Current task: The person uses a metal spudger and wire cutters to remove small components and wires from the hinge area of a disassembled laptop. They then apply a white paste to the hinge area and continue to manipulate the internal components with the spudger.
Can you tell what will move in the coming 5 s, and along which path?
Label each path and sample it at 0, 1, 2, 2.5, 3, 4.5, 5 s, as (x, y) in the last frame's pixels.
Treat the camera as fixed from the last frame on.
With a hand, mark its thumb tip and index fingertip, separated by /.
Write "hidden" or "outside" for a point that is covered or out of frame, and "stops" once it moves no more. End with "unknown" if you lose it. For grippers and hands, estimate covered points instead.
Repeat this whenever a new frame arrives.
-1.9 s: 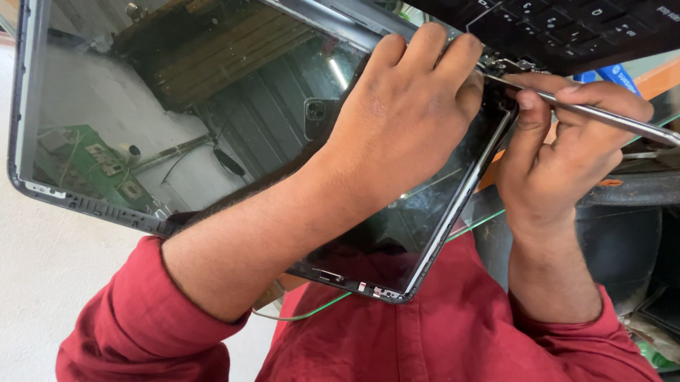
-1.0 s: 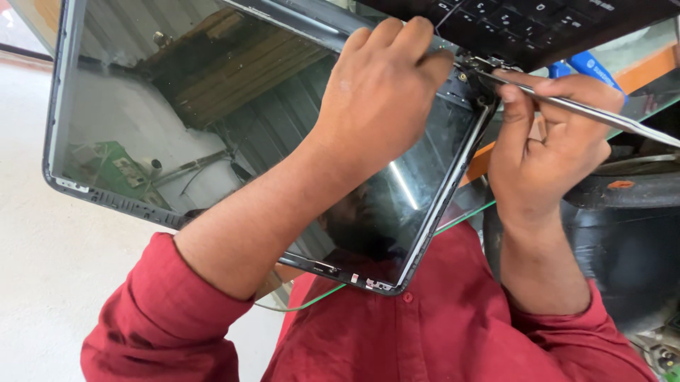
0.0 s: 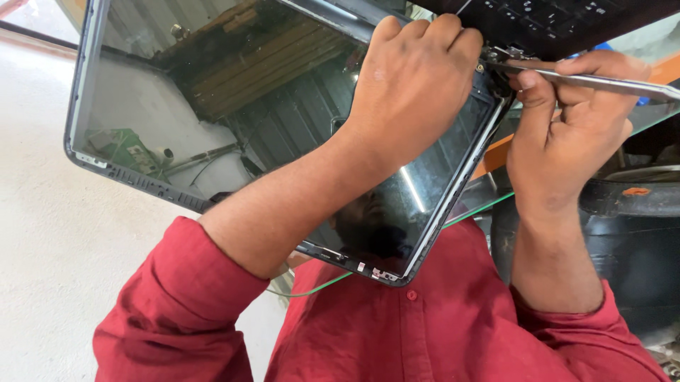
black laptop with exposed screen: (303, 74) (307, 76) (313, 74) (310, 74) (304, 79) (298, 73) (321, 8)
metal spudger: (590, 81) (590, 82) (587, 95) (588, 95) (584, 82) (573, 97) (597, 117)
left hand: (464, 59)/(460, 59) (468, 65)/(468, 57) (461, 92)/(461, 81) (456, 96)/(452, 86) (461, 106)/(459, 84) (465, 104)/(460, 80) (452, 114)/(453, 97)

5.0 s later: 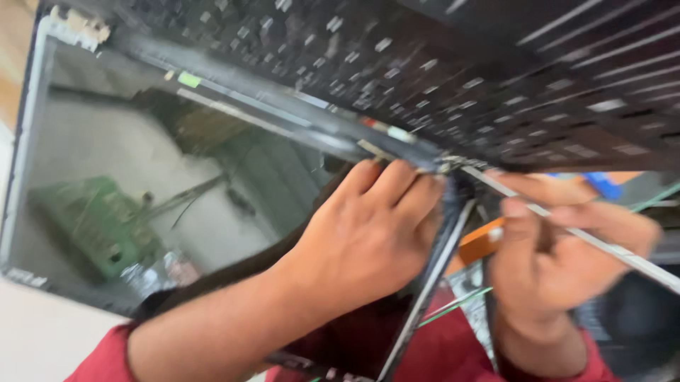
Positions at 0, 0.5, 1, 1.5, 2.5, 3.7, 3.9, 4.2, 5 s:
black laptop with exposed screen: (276, 122) (281, 119) (282, 118) (281, 116) (279, 124) (281, 124) (280, 124) (287, 126) (293, 125)
metal spudger: (574, 230) (568, 231) (569, 237) (542, 227) (544, 228) (543, 232) (578, 257) (599, 265) (637, 265)
left hand: (421, 227)/(420, 208) (425, 229)/(419, 211) (419, 231)/(413, 216) (422, 223)/(416, 211) (420, 229)/(411, 217) (419, 230)/(408, 228) (419, 226)/(413, 216) (423, 222)/(432, 185) (428, 229)/(423, 202)
right hand: (517, 203)/(508, 186) (505, 197)/(505, 187) (489, 195)/(508, 204) (477, 193)/(499, 199) (471, 191)/(500, 199) (469, 192)/(494, 201) (494, 199)/(531, 218) (527, 212)/(573, 235) (592, 226)/(636, 245)

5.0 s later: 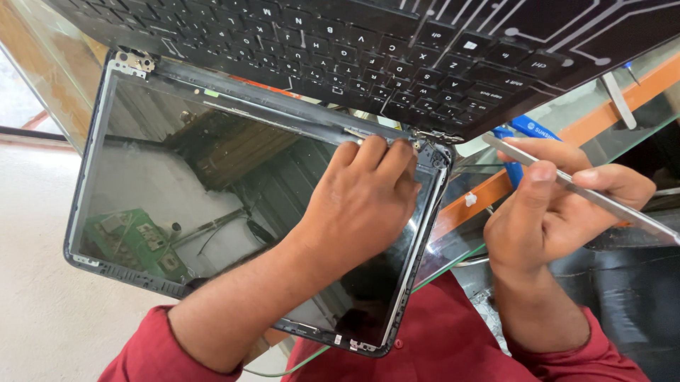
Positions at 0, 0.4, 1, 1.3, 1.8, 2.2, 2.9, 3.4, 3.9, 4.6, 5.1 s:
black laptop with exposed screen: (292, 111) (283, 121) (281, 126) (282, 122) (303, 114) (324, 119) (392, 126) (388, 133) (390, 125) (377, 149) (377, 149)
metal spudger: (582, 189) (615, 236) (593, 232) (606, 222) outside (664, 172) outside (630, 82) (658, 72) stops
left hand: (412, 190)/(404, 167) (412, 185)/(405, 150) (410, 183)/(409, 156) (408, 184)/(411, 161) (439, 233)/(440, 193) (460, 207)/(459, 187) (475, 193)/(465, 174) (450, 229)/(444, 235) (500, 215)/(480, 224) (496, 245)/(479, 245) (527, 246)/(515, 235)
right hand: (541, 163)/(580, 174) (593, 204)/(618, 191) (594, 221)/(600, 183) (622, 210)/(615, 171) (664, 216)/outside (581, 142)/(590, 124) (662, 97)/(662, 95) (602, 103)/(604, 67) (603, 84)/(618, 54) (555, 44)/(572, 22) (568, 202)/(586, 191)

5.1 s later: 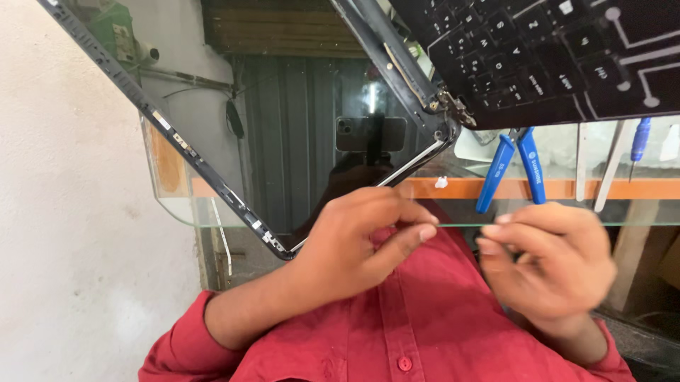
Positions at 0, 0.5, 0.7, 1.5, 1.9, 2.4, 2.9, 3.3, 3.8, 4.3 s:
black laptop with exposed screen: (367, 58) (367, 58) (367, 58) (350, 66) (343, 38) (348, 17) outside outside (414, 8) (396, 21)
left hand: (426, 232)/(425, 220) (418, 246)/(423, 236) (409, 244)/(412, 234) (407, 153)/(395, 148) (393, 152)/(401, 140) (388, 146)/(387, 137) (396, 149)/(404, 133) (423, 143)/(430, 130) (425, 133)/(434, 120) (421, 133)/(427, 122)
right hand: (481, 225)/(499, 223) (435, 241)/(436, 235) (431, 237)/(430, 233) (463, 130)/(467, 136) (456, 137)/(458, 136) (452, 136)/(457, 136) (453, 147)/(457, 148) (452, 147)/(458, 153) (462, 151)/(469, 143) (454, 156)/(463, 153)

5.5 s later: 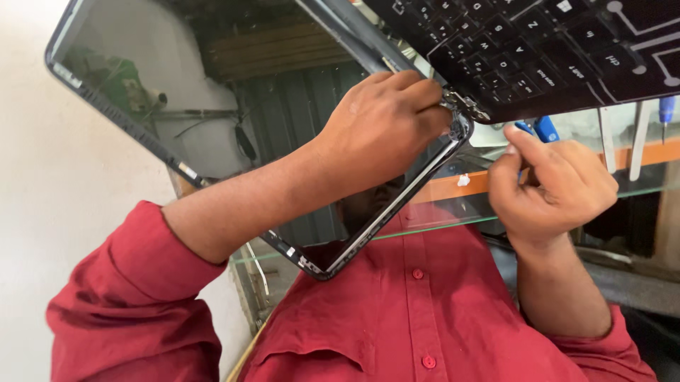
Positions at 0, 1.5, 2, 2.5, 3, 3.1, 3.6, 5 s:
black laptop with exposed screen: (329, 53) (343, 40) (353, 54) (385, 73) stops
small metal threaded insert: hidden (623, 145) (635, 161) (576, 166) (519, 208) (508, 215) (492, 217) (528, 219)
left hand: (440, 137)/(442, 126) (465, 171)/(463, 166) (475, 163)/(487, 137) (515, 137)/(516, 128) (527, 228)/(520, 215) (511, 230)/(503, 220) (489, 233)/(483, 219) (522, 221)/(517, 220)
right hand: (525, 145)/(513, 130) (645, 147)/(615, 151) (657, 161)/(630, 165) (578, 170)/(589, 168) (517, 209)/(526, 200) (509, 215)/(515, 206) (495, 224)/(503, 209) (523, 218)/(547, 209)

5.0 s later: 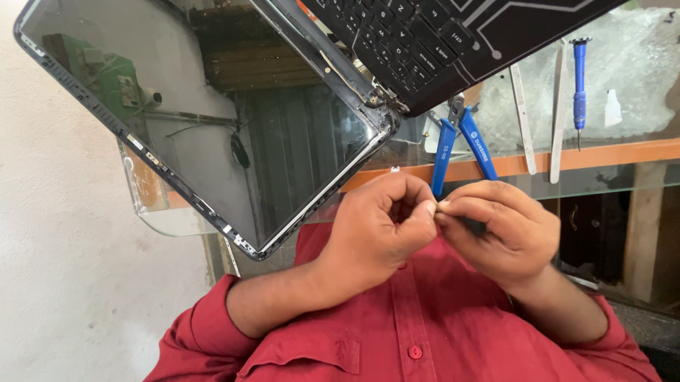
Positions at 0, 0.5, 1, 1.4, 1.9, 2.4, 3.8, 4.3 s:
blue-handled wire cutters: (458, 136) (460, 129) (558, 146) (544, 169) (512, 196) (494, 211) (519, 246) (553, 243)
small metal threaded insert: (438, 207) (429, 182) (430, 168) (451, 176) (454, 197) (444, 211) (510, 206) (515, 222)
left hand: (430, 208)/(428, 208) (418, 184)/(414, 181) (420, 171)/(416, 169) (442, 175)/(435, 166) (440, 190)/(439, 182) (433, 204)/(430, 198) (499, 204)/(498, 196) (516, 228)/(521, 214)
right hand: (438, 208)/(452, 198) (434, 162)/(485, 100) (579, 188)/(547, 132) (561, 207)/(509, 141) (490, 225)/(488, 188) (479, 233)/(469, 199) (521, 256)/(511, 216) (510, 240)/(513, 234)

